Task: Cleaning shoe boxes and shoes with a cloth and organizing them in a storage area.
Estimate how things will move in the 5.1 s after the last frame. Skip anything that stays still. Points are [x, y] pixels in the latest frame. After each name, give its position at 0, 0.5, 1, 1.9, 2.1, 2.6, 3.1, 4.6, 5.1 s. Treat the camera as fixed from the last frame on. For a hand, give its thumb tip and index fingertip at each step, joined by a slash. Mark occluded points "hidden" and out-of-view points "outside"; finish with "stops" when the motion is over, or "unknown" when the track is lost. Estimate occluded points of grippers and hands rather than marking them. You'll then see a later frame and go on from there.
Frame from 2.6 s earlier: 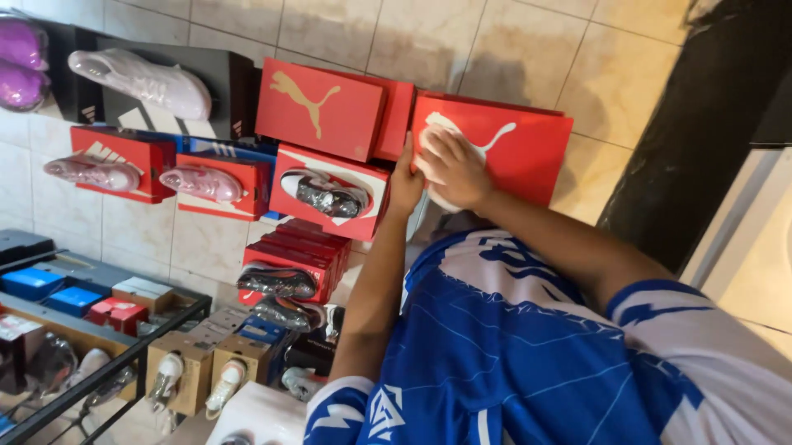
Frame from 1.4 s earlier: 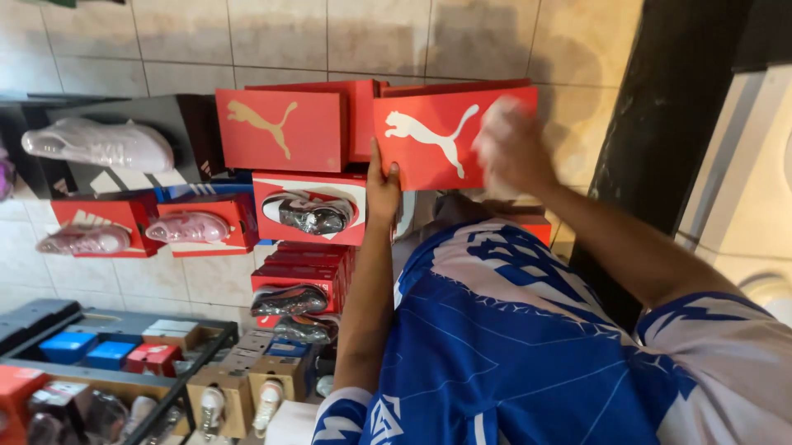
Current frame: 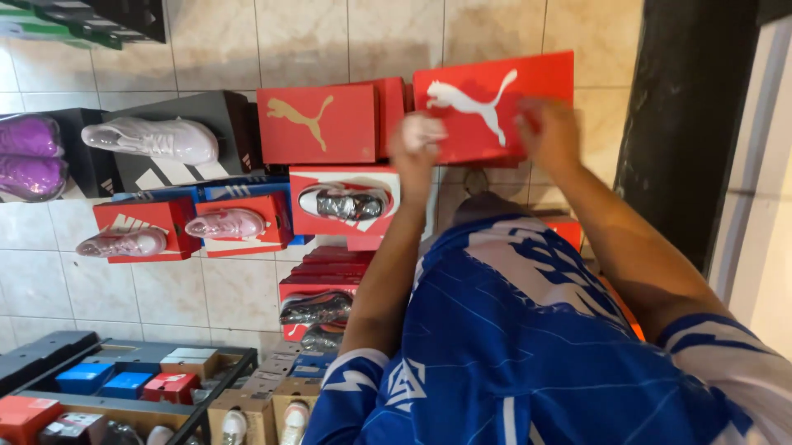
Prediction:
pale pink cloth: [423, 132] [410, 85] [408, 175] [434, 44] [434, 32] [424, 40] [431, 199] [491, 287] [505, 270]
red Puma shoe box: [495, 109] [496, 106] [499, 120] [462, 89] [461, 91] [470, 90] [473, 122] [536, 261] [546, 259]
left hand: [420, 136]/[428, 129] [412, 85]/[410, 85] [400, 152]/[403, 156] [456, 58]/[427, 21] [469, 40]/[428, 14] [442, 51]/[444, 24] [413, 164]/[457, 162] [488, 271]/[491, 265] [508, 263]/[502, 258]
right hand: [513, 122]/[519, 103] [523, 111]/[579, 56] [595, 71]/[588, 53] [529, 71]/[536, 51] [525, 82]/[534, 60] [534, 82]/[543, 58] [550, 110]/[559, 86] [579, 243]/[585, 238] [584, 255]/[587, 249]

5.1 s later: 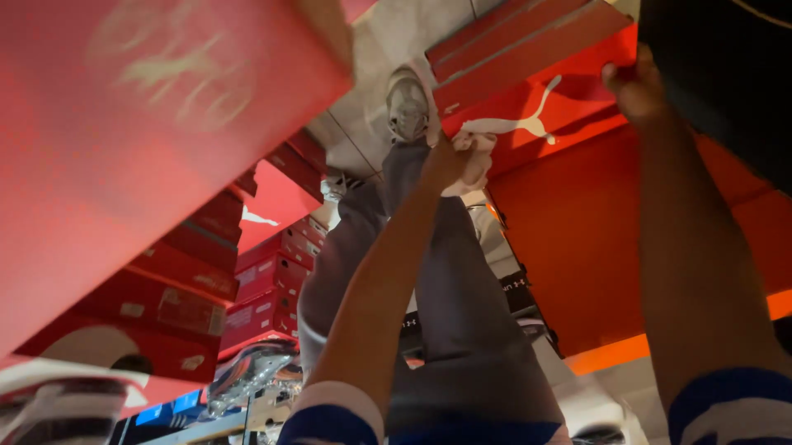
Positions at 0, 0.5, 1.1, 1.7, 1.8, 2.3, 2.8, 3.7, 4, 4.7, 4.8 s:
pale pink cloth: [471, 161] [494, 161] [353, 204] [257, 218] [247, 218] [238, 180] [316, 276] outside outside hidden hidden
red Puma shoe box: [538, 109] [554, 97] [574, 29] stops
red Puma shoe box: [275, 201] [275, 201] [275, 201] [258, 193] [256, 192] [221, 168] [302, 275] hidden hidden hidden hidden
left hand: [472, 149]/[459, 137] [495, 152]/[470, 137] [334, 198]/[334, 189] [242, 182]/[231, 178] [237, 185]/[215, 183] [231, 180]/[199, 168] [303, 272]/[283, 247] outside outside unknown
right hand: [616, 65]/[622, 43] [629, 59]/[630, 37] [419, 113]/[393, 88] [262, 155]/[258, 139] [269, 152]/[269, 136] [284, 131]/[292, 110] [351, 227]/[390, 179] unknown

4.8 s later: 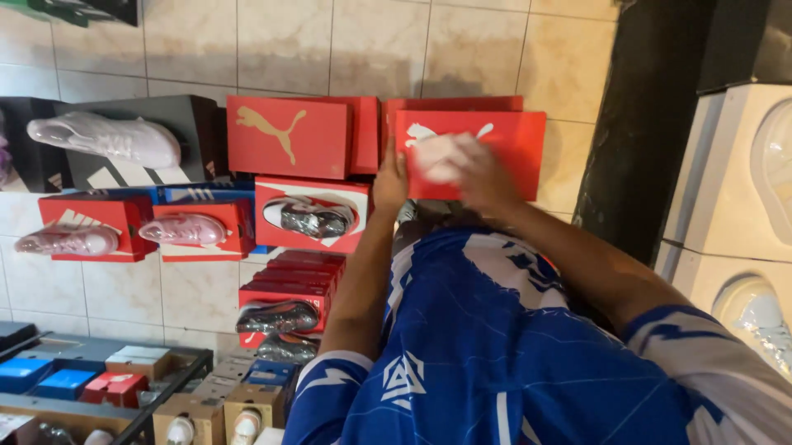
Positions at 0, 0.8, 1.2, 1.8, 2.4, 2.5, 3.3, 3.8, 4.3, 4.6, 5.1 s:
pale pink cloth: [438, 158] [498, 98] [485, 97] [547, 110] [422, 193] [419, 207] [391, 111] [390, 180] [423, 66] [496, 74] [492, 53]
red Puma shoe box: [470, 155] [468, 147] [467, 148] [470, 134] [466, 129] [465, 132] [474, 128] [478, 140] [462, 113] [438, 113] [441, 97]
left hand: [401, 155]/[392, 135] [419, 148]/[395, 127] [415, 144]/[391, 123] [417, 141]/[391, 122] [417, 142]/[389, 121] [409, 141]/[385, 120] [392, 119]/[392, 103] [389, 177]/[385, 174] [437, 81]/[408, 50] [507, 103]/[503, 92] [502, 82]/[511, 54]
right hand: [452, 174]/[438, 156] [496, 93]/[500, 86] [488, 123]/[481, 122] [543, 101]/[547, 92] [424, 180]/[424, 195] [424, 194]/[427, 202] [489, 136]/[540, 79] [521, 139]/[548, 111] [538, 107]/[538, 92] [506, 111]/[519, 80] [509, 97]/[515, 73]

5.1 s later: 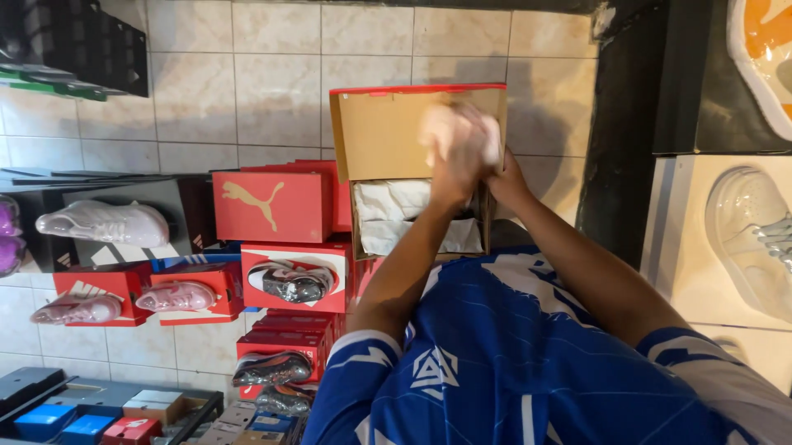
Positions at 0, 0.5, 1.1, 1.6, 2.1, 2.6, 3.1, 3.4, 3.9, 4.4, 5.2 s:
pale pink cloth: [460, 133] [470, 144] [337, 282] [366, 255] [369, 264] [411, 347] [449, 352] [461, 349] [468, 341] [467, 340] [429, 311]
red Puma shoe box: [417, 173] [422, 173] [426, 219] [431, 213] [439, 226] [505, 329] [510, 326] [515, 324] [514, 322] stops
left hand: [472, 158]/[478, 134] [472, 165]/[476, 154] [332, 244]/[329, 239] [375, 228]/[361, 209] [377, 229]/[374, 226] [440, 326]/[440, 308] [472, 328]/[465, 322] [476, 328]/[473, 326] [481, 322]/[477, 323] [478, 322]/[475, 323] [412, 295]/[420, 296]
right hand: [481, 169]/[485, 147] [487, 169]/[493, 146] [493, 214]/[502, 192] [457, 227]/[482, 203] [476, 239]/[492, 210] [550, 329]/[554, 328] [541, 321]/[546, 322] [552, 320]/[556, 324] [549, 316]/[551, 317] [548, 316]/[553, 317] [436, 314]/[440, 293]

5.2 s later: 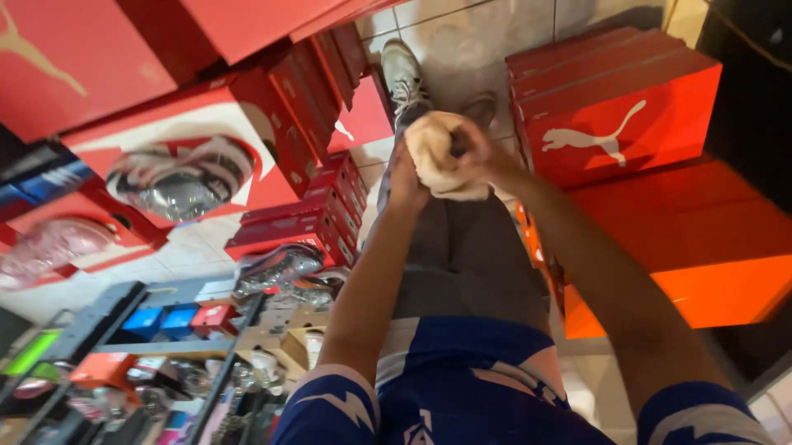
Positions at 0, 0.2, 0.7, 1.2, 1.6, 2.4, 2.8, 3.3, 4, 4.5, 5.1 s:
pale pink cloth: [443, 155] [427, 170] [435, 179] [406, 176] [396, 120] [407, 151] [437, 235] [532, 199] outside outside outside
red Puma shoe box: [361, 119] [361, 119] [361, 119] [331, 138] [362, 97] [373, 121] [367, 212] [331, 73] outside outside outside
left hand: [409, 134]/[423, 131] [396, 149]/[411, 148] [373, 186]/[372, 182] [330, 154]/[322, 151] [335, 108]/[325, 108] [348, 124]/[331, 122] [316, 244]/[290, 231] [174, 234]/[44, 175] outside outside outside
right hand: [455, 159]/[458, 115] [419, 164]/[426, 134] [423, 172]/[439, 159] [391, 169]/[401, 151] [381, 116]/[402, 87] [397, 142]/[398, 147] [429, 228]/[427, 226] [497, 174]/[508, 96] outside outside outside

